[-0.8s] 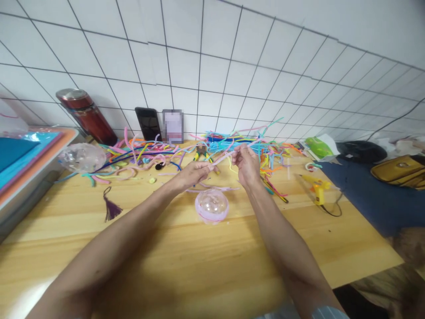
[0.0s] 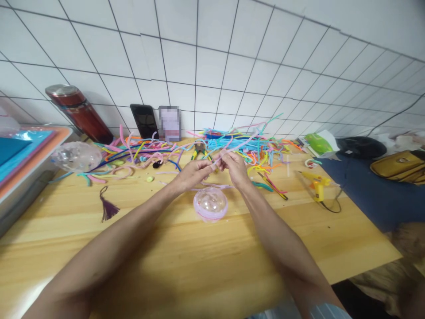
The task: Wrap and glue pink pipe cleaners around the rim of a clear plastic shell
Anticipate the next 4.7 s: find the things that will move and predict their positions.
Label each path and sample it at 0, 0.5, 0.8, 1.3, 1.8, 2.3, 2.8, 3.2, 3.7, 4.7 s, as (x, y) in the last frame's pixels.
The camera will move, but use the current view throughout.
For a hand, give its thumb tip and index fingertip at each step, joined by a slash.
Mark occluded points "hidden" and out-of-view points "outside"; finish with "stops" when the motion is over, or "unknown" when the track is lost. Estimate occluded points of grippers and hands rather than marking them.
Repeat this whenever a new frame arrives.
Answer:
pink pipe cleaner: (236, 149) (229, 153) (230, 152) (232, 152) (233, 149) (230, 150) (231, 152) stops
left hand: (218, 167)/(208, 176) (211, 158)/(207, 167) (215, 161)/(206, 170) (215, 163)/(209, 169) (214, 162)/(208, 170) (216, 168)/(215, 172) (221, 171)/(217, 175) (217, 166)/(216, 174) (213, 159)/(214, 168) (210, 156)/(208, 172)
right hand: (219, 149)/(217, 161) (219, 149)/(216, 161) (224, 147)/(219, 157) (228, 145)/(222, 156) (222, 149)/(217, 159) (230, 143)/(224, 153) (231, 143)/(226, 152) (240, 138)/(235, 148) (243, 136)/(237, 148) (237, 140)/(237, 147)

